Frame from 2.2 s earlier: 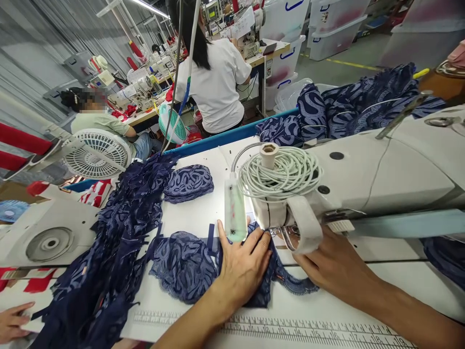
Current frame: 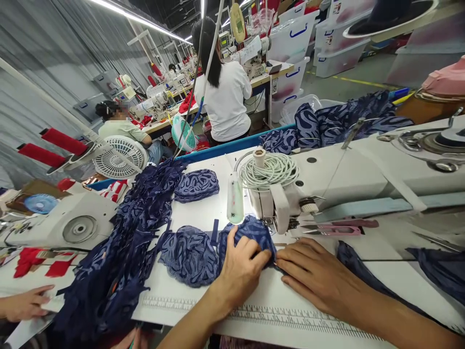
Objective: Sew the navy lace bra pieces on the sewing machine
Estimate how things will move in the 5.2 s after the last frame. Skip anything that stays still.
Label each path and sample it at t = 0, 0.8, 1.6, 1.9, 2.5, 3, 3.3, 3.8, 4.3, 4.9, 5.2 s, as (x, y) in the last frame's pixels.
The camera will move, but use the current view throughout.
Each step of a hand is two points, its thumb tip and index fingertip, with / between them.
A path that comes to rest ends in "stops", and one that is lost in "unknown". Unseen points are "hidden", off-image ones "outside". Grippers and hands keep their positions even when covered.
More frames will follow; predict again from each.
navy lace bra: (221, 256) (223, 246) (222, 241) (221, 246) (217, 249) (219, 249) (220, 246) (219, 245) (227, 245) stops
left hand: (255, 254)/(270, 250) (259, 246)/(272, 240) (258, 236)/(270, 230) (260, 238)/(270, 234) (257, 241)/(268, 238) (253, 242)/(266, 238) (250, 244)/(266, 237) (251, 242)/(265, 235) (258, 244)/(270, 243) (258, 239)/(267, 233) (260, 244)/(268, 241)
right hand: (285, 270)/(278, 268) (286, 265)/(274, 251) (283, 267)/(270, 243) (284, 273)/(270, 247) (284, 279)/(270, 253) (329, 281)/(322, 250) unknown

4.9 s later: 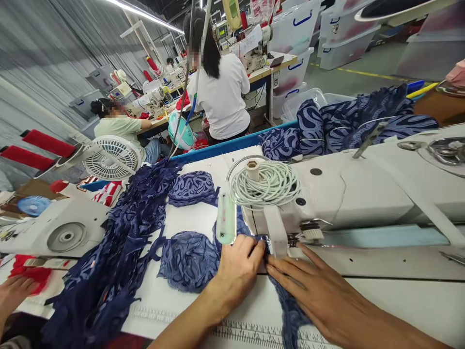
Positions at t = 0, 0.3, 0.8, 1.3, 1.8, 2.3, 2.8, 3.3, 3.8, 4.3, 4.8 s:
navy lace bra: (219, 256) (220, 259) (221, 258) (209, 259) (216, 255) stops
left hand: (253, 251)/(263, 243) (255, 258)/(264, 254) (260, 264)/(270, 255) (245, 250)/(256, 239) (253, 256)/(263, 251) (255, 259)/(267, 249) (255, 250)/(264, 242) (257, 255)/(263, 250) (251, 250)/(264, 246) (253, 254)/(264, 244) (260, 252)/(269, 242)
right hand: (301, 289)/(263, 270) (292, 294)/(264, 275) (290, 303)/(266, 286) (279, 296)/(265, 272) (297, 282)/(269, 273) (293, 296)/(274, 285) (283, 295)/(265, 270) (280, 302)/(266, 277) (280, 289)/(265, 266) (276, 302)/(267, 274) (280, 299)/(272, 276)

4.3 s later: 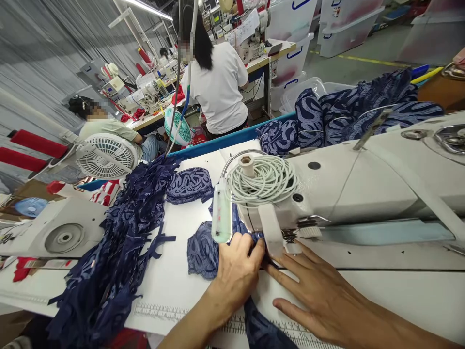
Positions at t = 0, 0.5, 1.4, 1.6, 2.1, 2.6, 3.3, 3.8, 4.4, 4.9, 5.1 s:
navy lace bra: (214, 250) (213, 250) (206, 242) (204, 239) (208, 245) (208, 243) (204, 241) (209, 245) (207, 243) stops
left hand: (251, 250)/(262, 240) (259, 248)/(267, 238) (256, 250)/(256, 232) (250, 245)/(254, 238) (257, 246)/(263, 243) (257, 249)/(263, 240) (245, 244)/(252, 239) (257, 247)/(253, 254) (257, 241)/(258, 238) (252, 239)/(257, 240) (253, 240)/(258, 241)
right hand: (275, 298)/(266, 270) (278, 295)/(270, 272) (284, 270)/(269, 255) (285, 260)/(274, 251) (277, 264)/(276, 269) (278, 268)/(281, 272) (277, 238)/(262, 236) (274, 235)/(261, 237) (271, 235)/(263, 237) (279, 244)/(281, 252) (279, 242)/(271, 244)

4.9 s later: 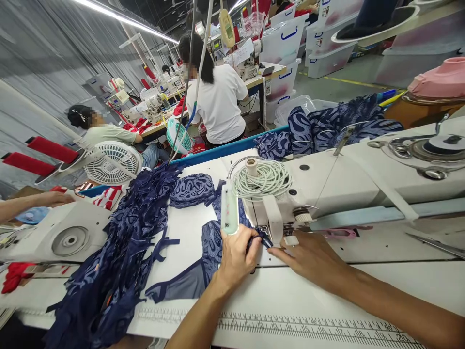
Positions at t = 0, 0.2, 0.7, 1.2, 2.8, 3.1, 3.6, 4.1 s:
right hand: (280, 241)/(281, 249) (280, 240)/(272, 242) (270, 255)/(263, 248) (288, 246)/(276, 243) (285, 251)/(267, 244) (280, 249)/(268, 247) (277, 251)/(269, 244) (285, 251)/(276, 250)

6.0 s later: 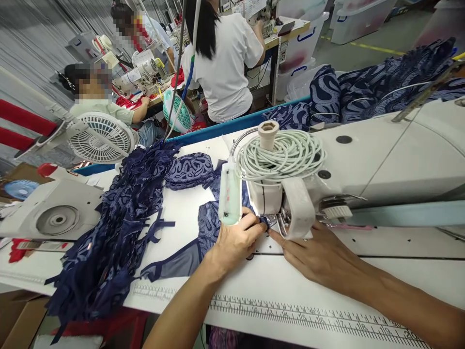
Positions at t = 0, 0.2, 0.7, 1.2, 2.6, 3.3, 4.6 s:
left hand: (250, 228)/(264, 231) (258, 226)/(264, 230) (261, 223)/(264, 230) (260, 223)/(263, 228) (262, 234)/(266, 228) (254, 219)/(256, 220) (257, 222)/(260, 224)
right hand: (287, 241)/(268, 232) (287, 241)/(268, 231) (286, 240)/(267, 233) (287, 239)/(269, 233) (287, 232)/(275, 234) (284, 238)/(267, 231) (282, 247)/(264, 239)

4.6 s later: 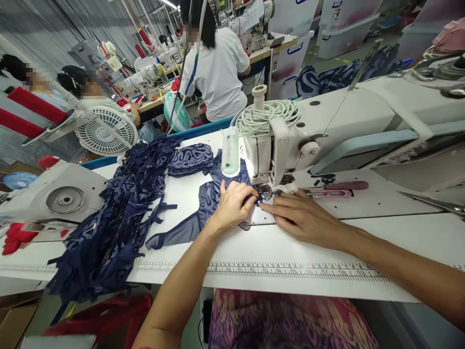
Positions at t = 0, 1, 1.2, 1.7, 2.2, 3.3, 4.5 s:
left hand: (254, 197)/(257, 199) (256, 198)/(258, 201) (256, 198)/(258, 201) (257, 198)/(258, 202) (257, 199)/(259, 202) (256, 199)/(259, 202) (252, 208)/(262, 206)

